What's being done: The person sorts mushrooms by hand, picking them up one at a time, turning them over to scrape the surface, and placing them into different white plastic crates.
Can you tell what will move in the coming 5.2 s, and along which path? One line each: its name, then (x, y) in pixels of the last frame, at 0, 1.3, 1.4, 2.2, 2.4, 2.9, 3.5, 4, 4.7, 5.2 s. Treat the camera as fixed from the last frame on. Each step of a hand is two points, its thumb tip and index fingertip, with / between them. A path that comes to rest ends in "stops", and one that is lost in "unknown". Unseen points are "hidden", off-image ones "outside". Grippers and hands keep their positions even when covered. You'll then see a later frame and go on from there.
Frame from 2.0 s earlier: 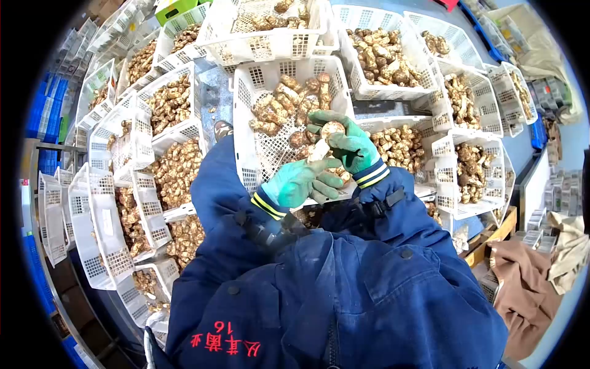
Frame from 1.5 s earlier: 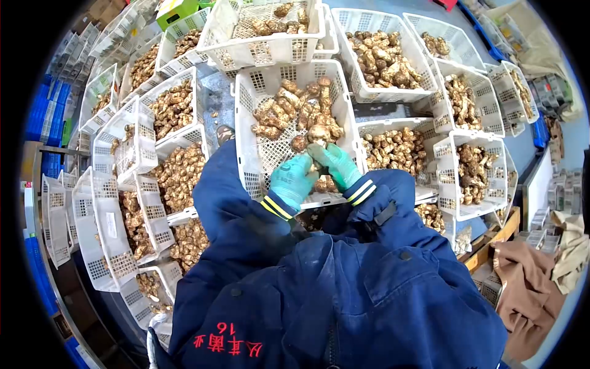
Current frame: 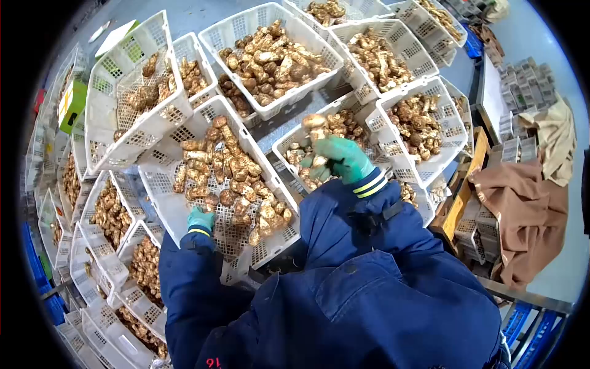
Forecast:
round brown-capped mushroom with pale stem: (316, 136) (241, 231) (243, 227) (275, 158) (268, 163) (283, 181) (278, 227) (272, 235) (284, 218) (273, 230)
left hand: (213, 215)/(205, 211) (239, 255)/(257, 251) (243, 252)/(263, 264) (212, 204)/(206, 187) (211, 199)/(211, 185) (196, 195)/(189, 189) (240, 265)/(241, 246) (213, 274)/(207, 261) (238, 281)/(240, 275) (237, 279)/(237, 269)
right hand: (326, 138)/(309, 148) (244, 250)/(231, 251) (248, 238)/(236, 237) (283, 174)/(274, 171) (270, 177)/(265, 173) (283, 179)/(266, 183) (273, 242)/(257, 220) (270, 256)/(252, 231) (291, 215)/(269, 211) (280, 236)/(268, 236)

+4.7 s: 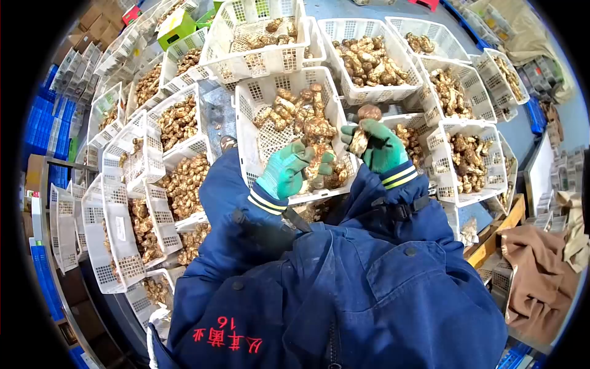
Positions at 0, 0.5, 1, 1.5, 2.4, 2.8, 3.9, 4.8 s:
round brown-capped mushroom with pale stem: (364, 127) (350, 139) (344, 136) (339, 142) (346, 136) (328, 136) (329, 128) (332, 116)
thick mottled brown mushroom: (317, 143) (309, 141) (309, 140) (310, 131) (326, 136) (305, 143) (309, 125) (317, 114)
left hand: (311, 153)/(313, 152) (306, 159)/(316, 143) (308, 162)/(308, 148) (320, 152)/(300, 125) (329, 162)/(318, 138) (308, 160)/(318, 144) (315, 150)/(296, 124) (326, 129)/(307, 104)
right hand: (371, 125)/(356, 120) (353, 145)/(343, 143) (348, 145)/(333, 131) (331, 146)/(329, 134) (345, 143)/(335, 138) (330, 153)/(322, 143) (322, 144)/(321, 135) (332, 125)/(325, 121)

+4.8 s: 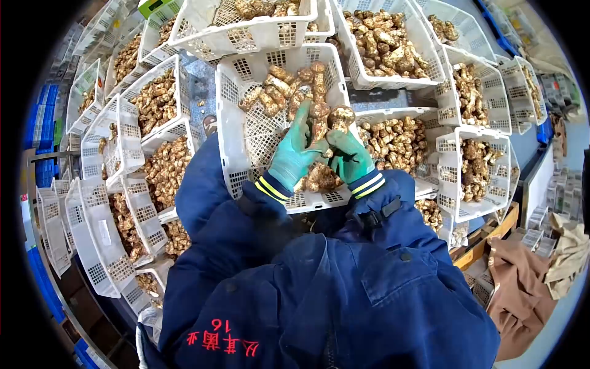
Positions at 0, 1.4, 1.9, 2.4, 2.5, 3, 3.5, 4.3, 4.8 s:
round brown-capped mushroom with pale stem: (338, 125) (389, 47) hidden hidden hidden hidden hidden hidden hidden
thick mottled brown mushroom: (319, 122) (382, 42) hidden hidden hidden hidden hidden hidden hidden
long dirt-covered mushroom: hidden hidden hidden hidden (306, 106) (286, 105) (279, 111) (298, 143) (300, 133)
small white-stemmed mushroom: hidden (298, 174) (293, 158) (305, 155) (308, 157) (298, 161) (287, 173) stops
left hand: (329, 146)/(306, 104) (288, 160)/(283, 146) (295, 155)/(296, 146) (298, 159)/(298, 152) (300, 165)/(301, 159) (295, 164)/(292, 160) (264, 134)/(267, 131) (279, 158)/(287, 144) (292, 163)/(300, 156)
right hand: (337, 138)/(328, 130) (400, 44)/(394, 41) (379, 37)/(377, 42) (357, 32)/(355, 26) (326, 66)/(323, 61) (283, 98)/(295, 90) (287, 104)/(283, 92) (311, 138)/(302, 131) (309, 132)/(289, 126)

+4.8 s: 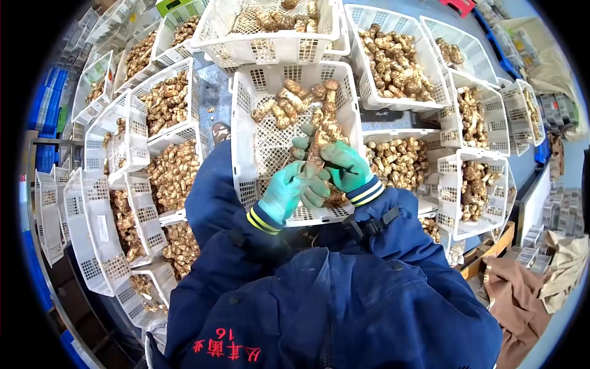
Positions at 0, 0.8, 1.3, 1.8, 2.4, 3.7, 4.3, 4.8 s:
long dirt-covered mushroom: (319, 148) (388, 73) hidden hidden hidden hidden hidden hidden
short mushroom with reddish-brown cap: hidden (293, 149) (294, 170) (270, 147) (271, 142) (267, 189) (266, 190) (258, 196)
large broad-capped mushroom: hidden hidden hidden hidden hidden (337, 177) (342, 175) (303, 161)
left hand: (309, 176)/(316, 170) (306, 181)/(304, 167) (301, 170)/(299, 163) (271, 153)/(278, 146) (281, 148)/(284, 137) (288, 195)/(292, 178) (268, 205)/(295, 181) (255, 217)/(278, 185)
right hand: (330, 148)/(310, 140) (346, 88)/(340, 86) (287, 123)/(288, 112) (294, 146)/(288, 143) (312, 100)/(314, 84) (340, 179)/(321, 172) (344, 202)/(330, 188) (305, 190)/(301, 183)

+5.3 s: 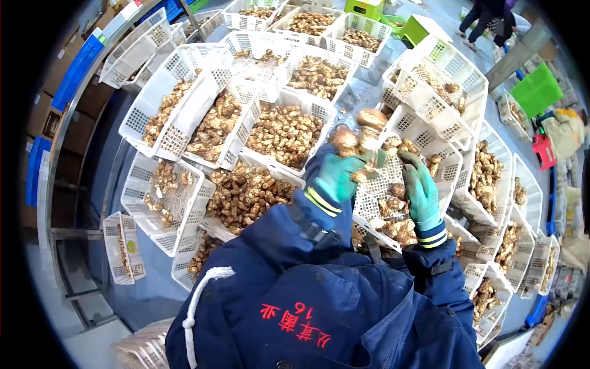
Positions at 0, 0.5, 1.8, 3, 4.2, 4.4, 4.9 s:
short mushroom with reddish-brown cap: (348, 148) (297, 137) (261, 104) (286, 90) (469, 235) hidden hidden
large broad-capped mushroom: (370, 131) (317, 116) (276, 81) (307, 79) (486, 230) (514, 250) hidden
tan-capped mushroom with thick stem: hidden hidden hidden hidden hidden (428, 228) (439, 219)
left hand: (365, 157)/(373, 148) (318, 139)/(322, 134) (276, 103)/(277, 95) (296, 94)/(304, 93) (423, 226)/(435, 221) (433, 221)/(437, 220) (436, 238)/(441, 218)
right hand: (404, 175)/(403, 161) (398, 188)/(396, 181) (405, 193)/(401, 190) (403, 181)/(401, 175) (483, 230)/(477, 222) (517, 244)/(509, 239) (437, 220)/(439, 204)

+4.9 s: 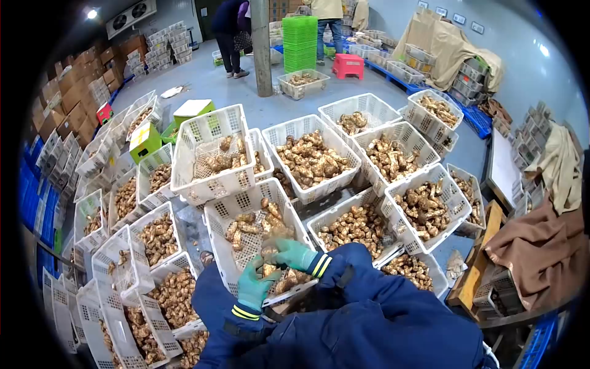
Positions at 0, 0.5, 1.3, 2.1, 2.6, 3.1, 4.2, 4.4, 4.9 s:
tan-capped mushroom with thick stem: (271, 258) (261, 256) (279, 242) (273, 245) (283, 229) (310, 216) hidden hidden hidden
small pale mushroom: hidden hidden (236, 239) (236, 239) (236, 239) (236, 239) (240, 236) (243, 239) (240, 221)
mottled cream and brown mushroom: hidden hidden hidden hidden (265, 227) (265, 227) (247, 226) (248, 229) (262, 206)
left hand: (279, 273)/(269, 257) (264, 274)/(266, 279) (259, 270)/(266, 270) (262, 267)/(272, 260) (239, 259)/(236, 252) (270, 264)/(262, 258) (247, 243)/(237, 237) (249, 246)/(241, 242) (243, 223)/(242, 216)
right hand: (272, 259)/(264, 248) (268, 252)/(257, 241) (288, 243)/(273, 243) (276, 261)/(278, 258) (288, 235)/(280, 236) (312, 216)/(307, 218) (247, 229)/(249, 220) (245, 230)/(249, 224) (268, 211)/(262, 210)

